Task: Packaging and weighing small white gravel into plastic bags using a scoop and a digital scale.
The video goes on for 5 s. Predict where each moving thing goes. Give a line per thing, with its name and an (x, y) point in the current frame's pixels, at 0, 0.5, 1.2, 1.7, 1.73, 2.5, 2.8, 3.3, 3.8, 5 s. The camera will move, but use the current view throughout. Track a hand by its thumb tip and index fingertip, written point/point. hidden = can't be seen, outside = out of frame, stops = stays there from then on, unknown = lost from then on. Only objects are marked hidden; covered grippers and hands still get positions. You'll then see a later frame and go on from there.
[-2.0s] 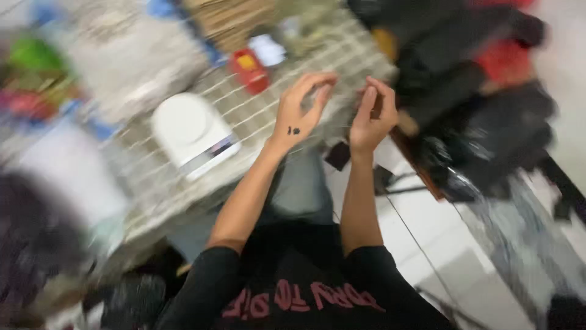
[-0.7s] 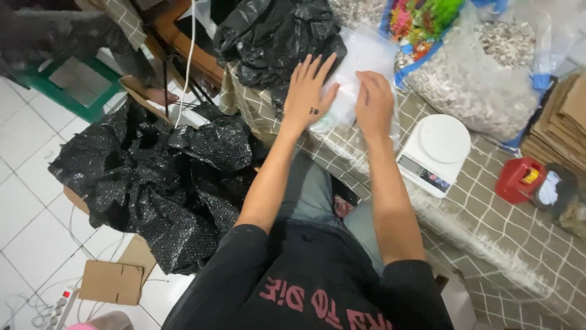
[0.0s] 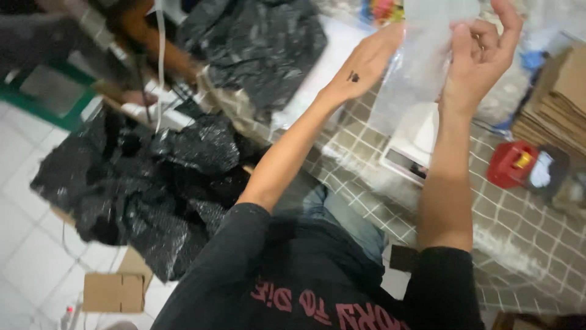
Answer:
small clear plastic bag: (423, 64) (469, 34) (528, 31) (502, 34) (504, 33) (531, 37) (522, 35) (506, 49) (497, 51) (479, 55)
left hand: (402, 37)/(422, 27) outside (471, 38)/(489, 19) (472, 63)/(493, 41) (473, 62)/(493, 42) (476, 63)/(497, 51) (479, 51)/(492, 42) (487, 38)/(496, 22) (471, 33)/(474, 22) (470, 34)/(464, 17)
right hand: (459, 23)/(497, 4) (476, 57)/(499, 42) (550, 73)/(537, 81) (469, 67)/(481, 59) (471, 66)/(479, 61) (503, 60)/(508, 53) (488, 56)/(504, 43) (522, 57)/(523, 54) (527, 56)/(520, 42) (491, 58)/(484, 56)

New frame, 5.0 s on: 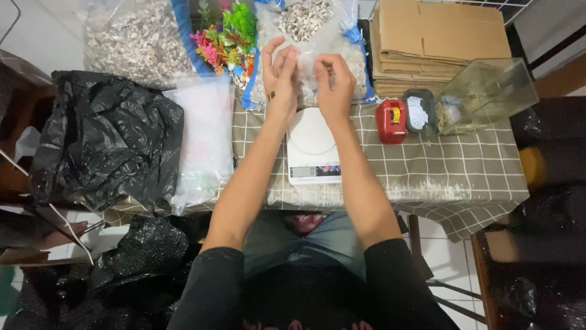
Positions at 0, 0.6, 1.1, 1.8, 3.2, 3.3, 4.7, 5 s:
small clear plastic bag: (307, 69) (336, 74) (303, 69) (303, 65) (314, 68) (315, 68) (302, 52) outside
left hand: (293, 52)/(282, 41) (331, 79)/(337, 65) (291, 60)/(287, 45) (287, 60)/(289, 48) (302, 69)/(313, 69) (303, 71)/(313, 65) (288, 61)/(299, 59) outside
right hand: (321, 63)/(315, 63) (354, 56)/(350, 55) (311, 64)/(309, 67) (302, 76)/(310, 58) (331, 69)/(322, 67) (333, 72)/(323, 74) (300, 42)/(316, 53) outside

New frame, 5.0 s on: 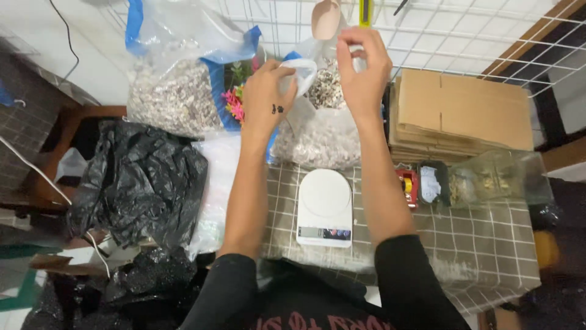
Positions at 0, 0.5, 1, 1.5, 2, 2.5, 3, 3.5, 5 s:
small clear plastic bag: (300, 79) (301, 87) (303, 95) (303, 96) (309, 92) (317, 93) (317, 90) (307, 94) (318, 90)
pale pink plastic scoop: (326, 18) (311, 20) (347, 57) (347, 90) (367, 72) (347, 62) (336, 59) (351, 81) (351, 66)
left hand: (295, 79)/(295, 73) (293, 93)/(302, 80) (295, 106)/(303, 86) (303, 89)/(299, 93) (299, 76)/(305, 77) (311, 76)/(319, 74) (308, 78)/(315, 73) (303, 75)/(306, 78) (311, 79)/(316, 77)
right hand: (344, 41)/(340, 40) outside (356, 38)/(362, 41) (354, 72)/(358, 73) (383, 59)/(386, 58) (368, 45)/(374, 46) (346, 48)/(352, 47) (366, 63)/(368, 68) (372, 49)/(377, 48)

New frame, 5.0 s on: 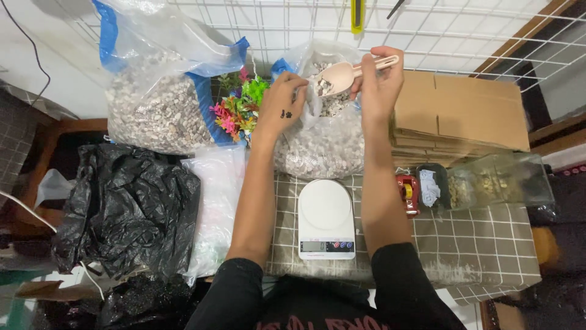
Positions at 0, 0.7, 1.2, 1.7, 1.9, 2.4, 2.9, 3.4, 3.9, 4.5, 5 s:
small clear plastic bag: (311, 99) (307, 103) (288, 112) (286, 114) (286, 113) (291, 110) (298, 105) (300, 103) (308, 98) (309, 99) (299, 102)
pale pink plastic scoop: (346, 75) (330, 70) (354, 92) (326, 85) (343, 79) (342, 100) (330, 95) (330, 102) (353, 89) (323, 83) (355, 99)
left hand: (303, 88)/(309, 85) (306, 94)/(303, 85) (270, 108)/(284, 97) (265, 112)/(283, 106) (266, 112)/(282, 106) (284, 101)/(291, 93) (285, 102)/(302, 84) (288, 95)/(303, 81) (301, 92)/(308, 79) (300, 89)/(308, 78) (286, 90)/(299, 81)
right hand: (367, 56)/(372, 54) (334, 62)/(341, 62) (361, 79)/(372, 81) (335, 73)/(343, 71) (355, 70)/(363, 71) (351, 94)/(362, 93) (342, 96)/(342, 96) (344, 102)/(342, 102) (359, 93)/(373, 94) (327, 87)/(332, 87) (353, 92)/(368, 90)

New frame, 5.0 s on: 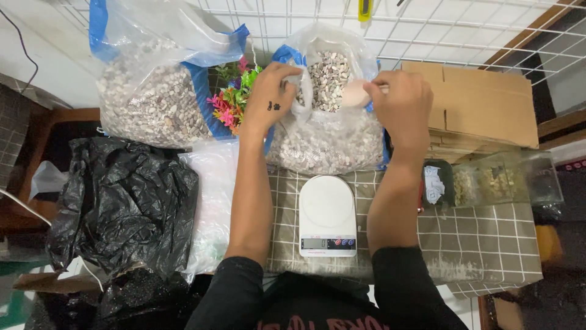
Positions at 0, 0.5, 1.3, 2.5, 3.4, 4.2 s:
pale pink plastic scoop: (360, 93) (336, 90) (337, 82) (344, 91) (362, 73) (341, 58)
left hand: (288, 82)/(302, 72) (286, 84)/(300, 73) (302, 79)/(314, 65) (300, 84)/(297, 64) (300, 83)/(310, 61) (298, 81)/(312, 60)
right hand: (359, 85)/(374, 83) (347, 83)/(346, 86) (337, 80)/(349, 82) (351, 81)/(358, 90) (380, 66)/(382, 78) (349, 63)/(350, 62)

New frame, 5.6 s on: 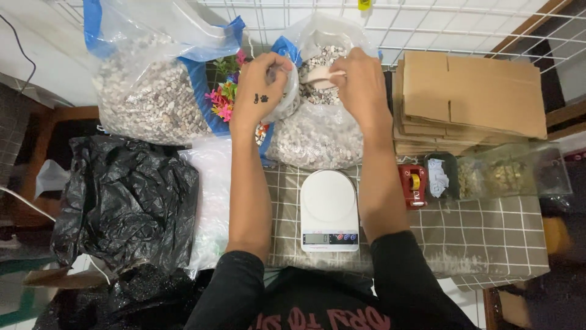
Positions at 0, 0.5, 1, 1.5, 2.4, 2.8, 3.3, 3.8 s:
small clear plastic bag: (287, 93) (286, 93) (293, 90) (304, 82) (311, 78) (308, 78) (304, 76) (295, 74)
pale pink plastic scoop: (323, 77) (326, 82) (333, 87) (361, 68) (327, 61) (321, 56) (346, 70) (335, 79)
left hand: (278, 71)/(292, 72) (277, 68)/(290, 71) (280, 69)/(300, 59) (297, 73)/(301, 45) (307, 72)/(312, 47) (296, 70)/(308, 47) (285, 71)/(302, 50) (275, 69)/(293, 48)
right hand: (332, 76)/(331, 69) (337, 86)/(334, 81) (343, 80)/(342, 84) (380, 60)/(374, 69) (330, 43)/(334, 55) (320, 54)/(324, 60) (361, 42)/(364, 59) (351, 52)/(346, 67)

